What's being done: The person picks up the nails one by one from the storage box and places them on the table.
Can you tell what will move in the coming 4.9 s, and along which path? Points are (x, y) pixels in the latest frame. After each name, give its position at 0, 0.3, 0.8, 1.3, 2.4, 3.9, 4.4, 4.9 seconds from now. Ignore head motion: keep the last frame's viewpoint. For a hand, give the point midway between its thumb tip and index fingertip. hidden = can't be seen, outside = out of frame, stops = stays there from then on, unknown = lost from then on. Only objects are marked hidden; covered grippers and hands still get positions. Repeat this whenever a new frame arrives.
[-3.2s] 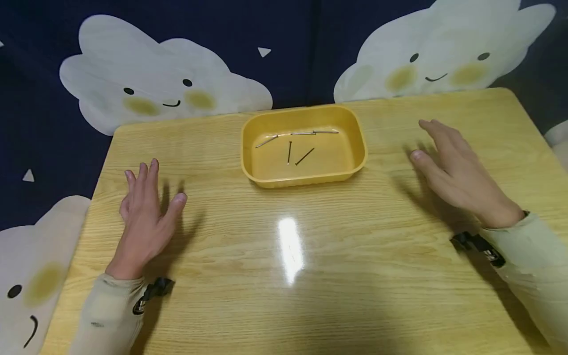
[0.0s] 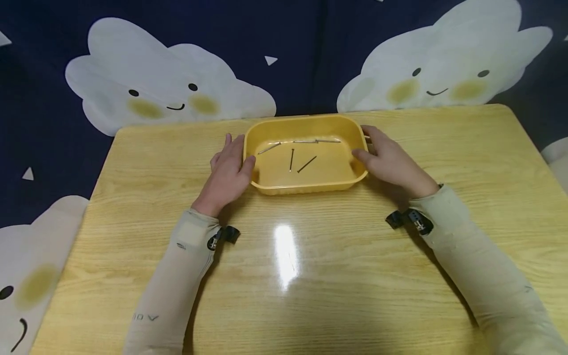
yellow plastic storage box: (306, 154) (306, 154) (306, 154) (306, 154) (306, 157) (308, 168) stops
left hand: (251, 145) (253, 147) (250, 160) (251, 160) (251, 157) (253, 165) stops
right hand: (358, 137) (356, 138) (358, 143) (359, 149) (362, 152) (368, 166) stops

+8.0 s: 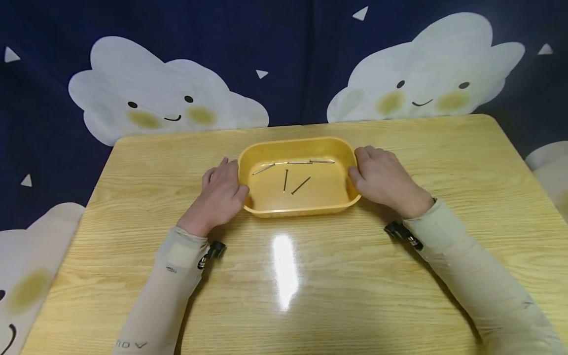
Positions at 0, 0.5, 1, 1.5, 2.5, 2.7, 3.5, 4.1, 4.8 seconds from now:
left hand: (243, 178) (242, 175) (243, 176) (245, 176) (245, 178) (244, 175) (245, 169) (253, 163) (280, 164)

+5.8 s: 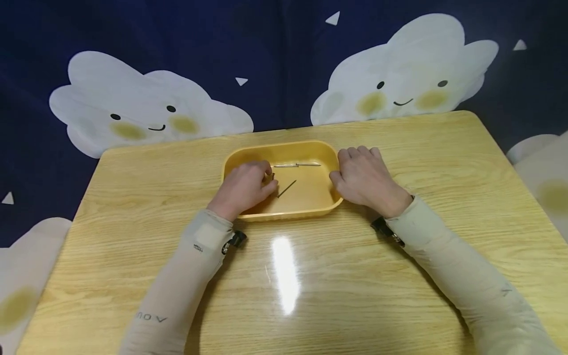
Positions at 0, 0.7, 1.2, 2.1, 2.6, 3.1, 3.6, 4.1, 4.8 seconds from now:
metal nail: (272, 181) (272, 181) (277, 181) (283, 183) stops
left hand: (275, 181) (277, 186) (281, 188) (285, 190) (286, 191) (285, 191) (282, 189) stops

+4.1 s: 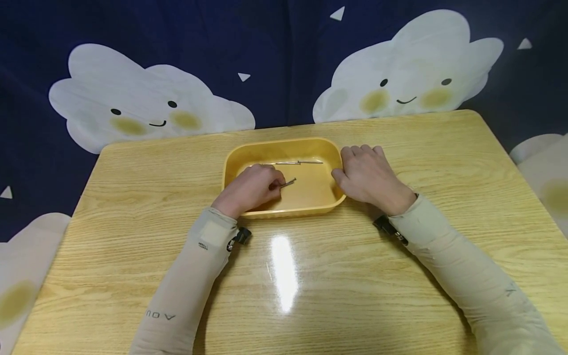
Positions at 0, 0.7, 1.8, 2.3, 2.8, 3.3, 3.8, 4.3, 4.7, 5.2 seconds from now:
metal nail: (288, 182) (288, 181) (285, 177) (281, 177) (275, 175) (270, 175) (268, 176) (260, 176) (254, 178) (246, 177)
left hand: (282, 188) (281, 186) (280, 181) (278, 180) (273, 179) (268, 177) (265, 179) (259, 180) (251, 181) (242, 180)

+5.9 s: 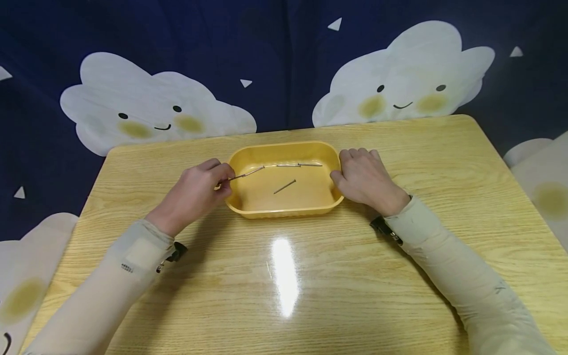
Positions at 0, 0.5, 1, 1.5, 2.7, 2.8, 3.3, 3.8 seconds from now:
metal nail: (236, 177) (228, 181) (212, 183) (206, 188) (204, 196) stops
left hand: (231, 182) (226, 184) (209, 187) (205, 191) (204, 199) stops

